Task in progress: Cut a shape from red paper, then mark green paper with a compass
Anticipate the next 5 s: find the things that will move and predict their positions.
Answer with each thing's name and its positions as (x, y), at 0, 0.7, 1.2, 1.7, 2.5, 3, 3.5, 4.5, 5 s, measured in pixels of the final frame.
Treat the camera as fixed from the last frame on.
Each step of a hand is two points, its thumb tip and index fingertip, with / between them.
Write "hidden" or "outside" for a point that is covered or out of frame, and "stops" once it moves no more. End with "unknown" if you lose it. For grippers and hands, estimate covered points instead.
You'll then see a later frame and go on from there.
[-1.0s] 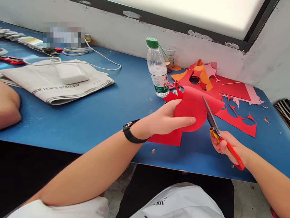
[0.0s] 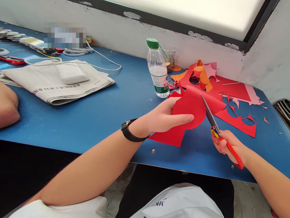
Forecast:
left hand: (199, 120)/(193, 120) (197, 116)/(193, 118) (200, 108)/(189, 116) (202, 112)/(187, 119) (198, 109)/(189, 116) (198, 109)/(191, 116) (198, 111)/(188, 117) (201, 119)/(191, 122) unknown
right hand: (220, 140)/(220, 145) (219, 139)/(220, 145) (218, 137)/(219, 145) (213, 137)/(217, 146) (216, 135)/(218, 144) (209, 137)/(217, 144) (205, 139)/(218, 143) (203, 145)/(218, 143) (204, 142)/(218, 143)

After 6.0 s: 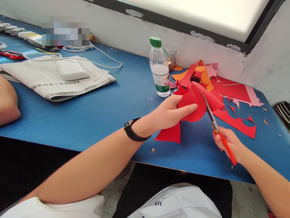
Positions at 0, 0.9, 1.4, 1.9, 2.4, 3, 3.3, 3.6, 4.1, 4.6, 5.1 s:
red paper sheet: (194, 103) (195, 104) (196, 104) (194, 106) (191, 108) (198, 104) (198, 104) (198, 104) (198, 105) (198, 105) (200, 104)
left hand: (203, 108)/(188, 115) (201, 111)/(190, 118) (201, 112)/(191, 118) (202, 116)/(192, 122) (203, 119)/(190, 123) (204, 115)/(197, 116) (205, 115)/(196, 117) (202, 114)/(197, 117) (201, 118)/(192, 121) (199, 116)/(191, 119) (199, 113)/(191, 116)
right hand: (210, 134)/(217, 142) (218, 135)/(216, 143) (217, 135)/(215, 143) (206, 140)/(216, 143) (207, 139)/(217, 144) (219, 136)/(217, 143) (220, 136)/(219, 143) (220, 136)/(220, 142) (220, 136)/(219, 142) (220, 138)/(221, 143) (220, 135)/(221, 143)

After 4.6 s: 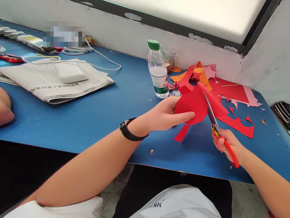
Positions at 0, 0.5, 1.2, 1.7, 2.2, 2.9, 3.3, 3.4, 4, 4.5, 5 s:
left hand: (197, 117)/(189, 120) (196, 114)/(189, 117) (195, 111)/(190, 114) (195, 107)/(194, 109) (202, 108)/(195, 117) (200, 114)/(194, 117) (200, 114)/(194, 117) (200, 114)/(194, 117) (199, 114)/(193, 117) (199, 113)/(194, 118) (197, 111)/(190, 116)

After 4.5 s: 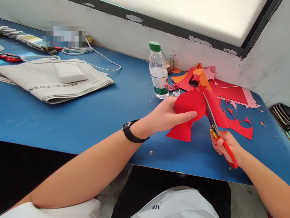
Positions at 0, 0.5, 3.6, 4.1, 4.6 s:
red paper sheet: (197, 108) (197, 106) (192, 113) (198, 113) (200, 112)
left hand: (199, 115)/(193, 119) (197, 112)/(190, 117) (197, 103)/(186, 93) (197, 104)/(190, 87) (199, 110)/(191, 100)
right hand: (217, 139)/(217, 145) (217, 139)/(218, 145) (204, 142)/(198, 136) unknown

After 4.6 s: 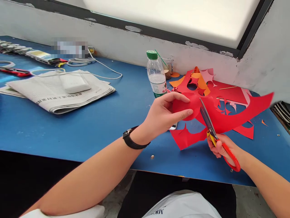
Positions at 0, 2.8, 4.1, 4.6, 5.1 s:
red paper sheet: (198, 115) (195, 117) (193, 121) (191, 124) (188, 129)
left hand: (196, 113)/(189, 103) (195, 114)/(194, 106) (195, 114)/(193, 110) (196, 116)/(192, 115) (197, 118)/(192, 119)

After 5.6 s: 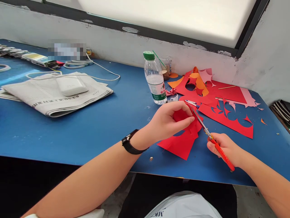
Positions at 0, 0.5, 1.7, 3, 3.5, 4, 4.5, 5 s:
left hand: (196, 119)/(190, 119) (194, 117)/(192, 116) (193, 117)/(191, 115) (190, 117)/(190, 117) (189, 117)/(195, 114) (189, 115)/(194, 115) (192, 116)/(194, 110) (193, 115)/(193, 110)
right hand: (201, 145)/(216, 148) (208, 138)/(213, 148) (209, 136)/(213, 147) (202, 145)/(215, 146) (204, 140)/(214, 146) (209, 137)/(214, 146) stops

